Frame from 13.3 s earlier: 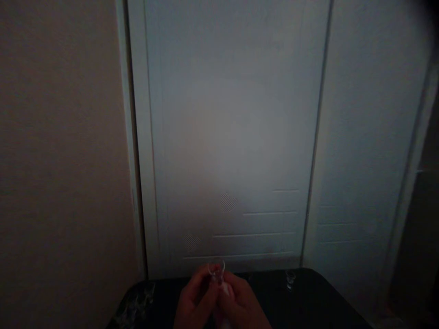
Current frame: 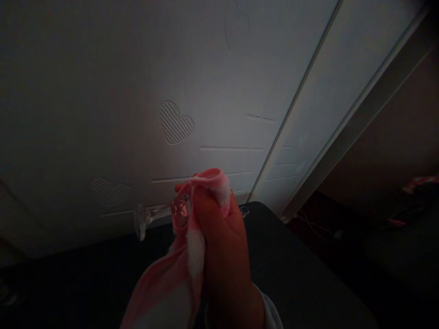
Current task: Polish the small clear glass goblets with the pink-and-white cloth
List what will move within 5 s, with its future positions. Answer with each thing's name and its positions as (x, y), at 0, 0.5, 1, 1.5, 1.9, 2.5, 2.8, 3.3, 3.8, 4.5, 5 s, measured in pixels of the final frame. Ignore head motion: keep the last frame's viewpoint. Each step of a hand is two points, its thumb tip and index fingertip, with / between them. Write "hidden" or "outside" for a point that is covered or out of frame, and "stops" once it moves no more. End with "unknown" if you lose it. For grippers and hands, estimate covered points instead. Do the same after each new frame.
small clear glass goblet: (167, 213) (168, 213) (167, 213) (167, 216) (160, 224) (140, 240) (139, 242) (112, 252) (130, 255) (149, 269) (140, 295)
pink-and-white cloth: (182, 260) (183, 260) (182, 258) (176, 276) (174, 286) hidden hidden (156, 295) (174, 247) (187, 258) (172, 293)
right hand: (188, 188)/(193, 196) (189, 190)/(192, 193) (186, 189)/(191, 193) (184, 188)/(188, 198) (180, 193)/(184, 204) (170, 197)/(174, 207) (161, 212)/(176, 208) (133, 240)/(160, 205) (139, 233)/(165, 223) (193, 207)/(174, 246) (189, 228)/(158, 265)

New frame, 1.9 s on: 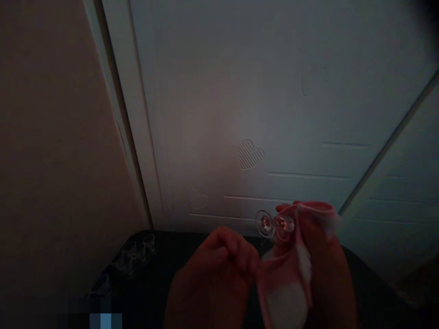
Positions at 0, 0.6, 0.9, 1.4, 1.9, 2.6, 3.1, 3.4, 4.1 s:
small clear glass goblet: (275, 225) (274, 230) (275, 230) (263, 230) (263, 236) (279, 247) (275, 259) (276, 263) (283, 259)
pink-and-white cloth: (292, 265) (292, 269) (290, 268) (290, 261) (284, 243) (300, 251) (300, 263) (306, 267) (310, 270)
left hand: (227, 248)/(232, 257) (225, 216)/(224, 257) (245, 231)/(229, 250) (266, 243)/(253, 220) (267, 248)/(261, 225) (275, 249)/(266, 238) (247, 251)/(251, 274) (255, 243)/(258, 274) (268, 246)/(261, 279)
right hand: (294, 209)/(289, 216) (293, 210)/(291, 217) (288, 217)/(292, 218) (272, 228)/(281, 213) (263, 226)/(275, 226) (301, 220)/(288, 241) (306, 232)/(286, 247) (309, 226)/(285, 248) (310, 211)/(287, 231)

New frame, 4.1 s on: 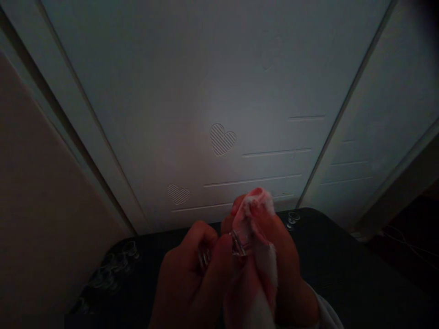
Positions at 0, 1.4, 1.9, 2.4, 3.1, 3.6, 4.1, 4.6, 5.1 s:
small clear glass goblet: (234, 245) (238, 239) (242, 239) (202, 238) (200, 209) (211, 213) (199, 212) (204, 207) (211, 200)
pink-and-white cloth: (254, 251) (257, 247) (258, 248) (236, 257) (221, 217) (216, 207) (210, 221) (210, 216) (218, 236)
left hand: (224, 234)/(219, 268) (224, 239)/(227, 268) (230, 235)/(229, 265) (217, 222)/(216, 251) (190, 203)/(197, 222) (208, 205)/(207, 212) (187, 207)/(189, 213) (196, 207)/(195, 215) (195, 208)/(206, 211)
right hand: (252, 193)/(238, 216) (263, 193)/(219, 214) (263, 187)/(217, 193) (239, 199)/(211, 199) (235, 189)/(225, 199) (229, 201)/(232, 201) (214, 210)/(207, 199) (201, 226)/(204, 207) (209, 211)/(212, 200)

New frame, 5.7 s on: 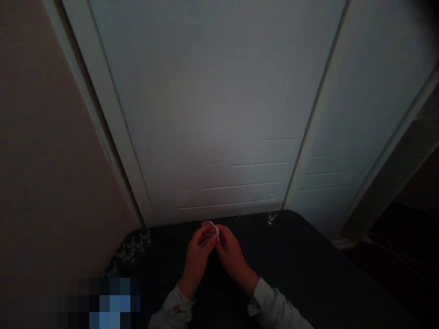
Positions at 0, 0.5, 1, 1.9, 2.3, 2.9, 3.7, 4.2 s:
small clear glass goblet: (209, 232) (212, 246) (211, 247) (210, 248) (210, 246) (210, 249) (207, 245) (205, 242)
pink-and-white cloth: (213, 230) (214, 244) (213, 248) (215, 248) (216, 248) (218, 249) (224, 238) (219, 243)
left hand: (216, 236)/(214, 229) (218, 250)/(217, 242) (213, 248)/(213, 248) (209, 244)/(209, 240) (209, 244)/(208, 240) (209, 243)/(210, 245) (204, 240)/(205, 242) (208, 243)/(208, 243)
right hand: (213, 239)/(209, 230) (215, 246)/(214, 245) (212, 255)/(213, 250) (215, 253)/(214, 248) (213, 255)/(213, 254) (220, 249)/(220, 242) (239, 237)/(235, 229) (225, 240)/(219, 241)

